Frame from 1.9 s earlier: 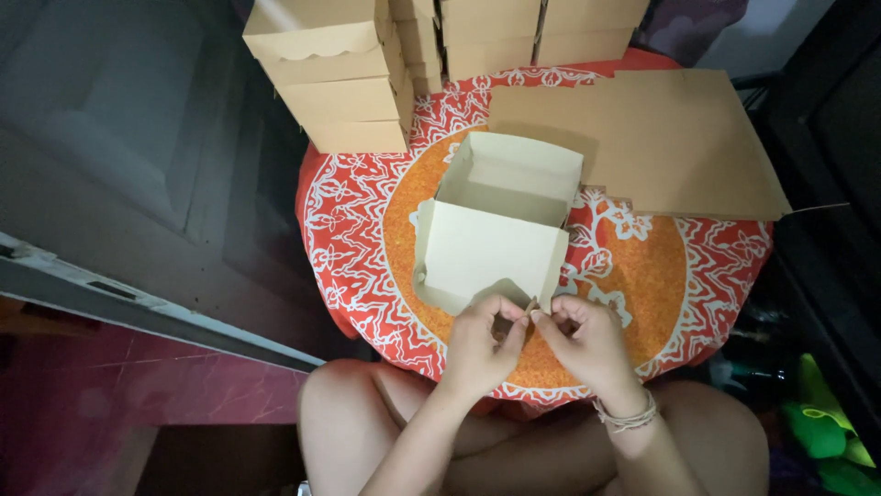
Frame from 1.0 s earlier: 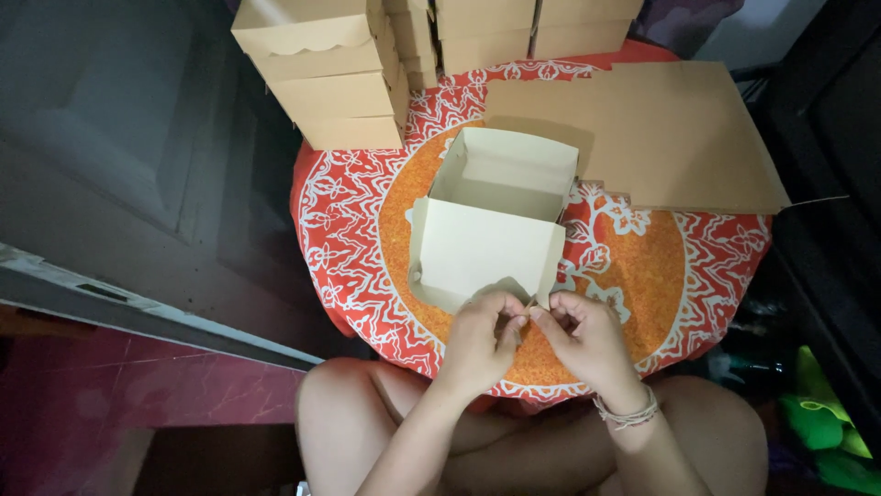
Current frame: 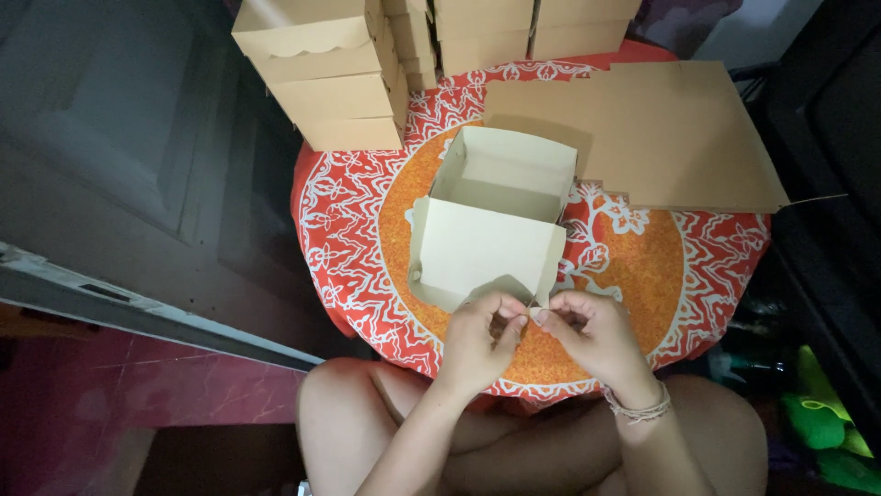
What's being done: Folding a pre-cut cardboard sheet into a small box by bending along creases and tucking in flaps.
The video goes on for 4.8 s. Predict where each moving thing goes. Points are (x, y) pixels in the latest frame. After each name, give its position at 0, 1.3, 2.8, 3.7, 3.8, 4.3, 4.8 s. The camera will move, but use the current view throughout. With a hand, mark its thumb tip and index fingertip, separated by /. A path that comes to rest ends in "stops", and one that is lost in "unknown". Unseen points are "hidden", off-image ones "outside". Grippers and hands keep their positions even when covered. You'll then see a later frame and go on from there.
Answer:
brown cardboard box with scalloped lid: (494, 215) (494, 215) (498, 220) (504, 220) (525, 215) (529, 252) (519, 241)
left hand: (522, 315)/(524, 313) (524, 319)/(526, 310) (534, 302)/(535, 302) (540, 315)/(536, 318) (531, 317)/(529, 316) (405, 274)/(383, 263) (478, 256)/(482, 243)
right hand: (542, 315)/(544, 318) (542, 309)/(540, 318) (555, 311)/(562, 318) (582, 309)/(556, 299) (601, 301)/(578, 285) (646, 272)/(648, 234) (646, 263)/(610, 284)

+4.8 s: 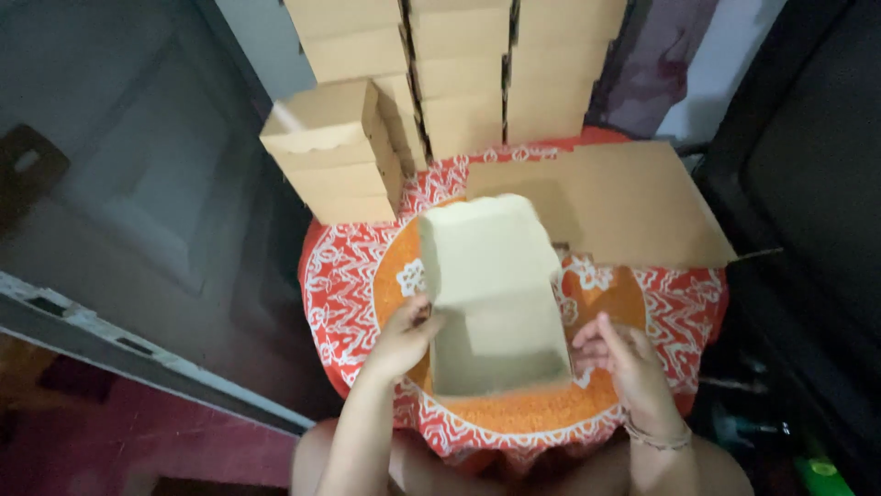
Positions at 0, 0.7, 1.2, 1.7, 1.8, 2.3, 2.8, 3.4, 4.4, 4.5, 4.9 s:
brown cardboard box with scalloped lid: (493, 296) (515, 314) (515, 334) (519, 319) (517, 321) (511, 336) (518, 339) (507, 345) (497, 321) stops
left hand: (457, 310)/(460, 298) (456, 299)/(466, 302) (451, 296)/(461, 297) (466, 295)/(458, 268) (452, 293)/(460, 285) (426, 299)/(447, 273) (438, 381)/(441, 320) (442, 380)/(445, 331) (500, 359)/(493, 320) (498, 356)/(480, 312) (497, 364)/(491, 325)
right hand: (607, 313)/(579, 335) (577, 282)/(565, 285) (558, 308)/(566, 320) (574, 300)/(586, 276) (565, 298)/(574, 295) (571, 300)/(568, 286) (574, 335)/(577, 297) (572, 405)/(561, 318) (554, 338)/(554, 295) (555, 334)/(553, 299) (551, 353)/(545, 302)

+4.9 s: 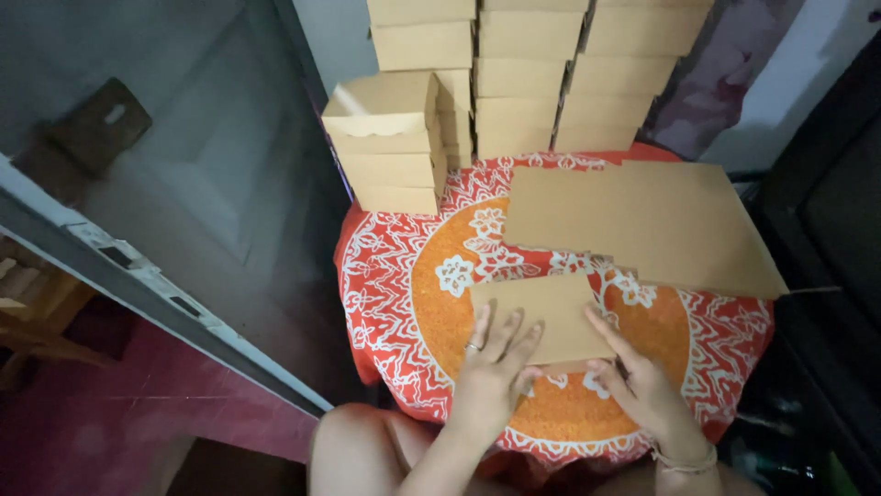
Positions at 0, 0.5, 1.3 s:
left hand: (540, 367)/(539, 327) (522, 363)/(530, 321) (509, 352)/(486, 299)

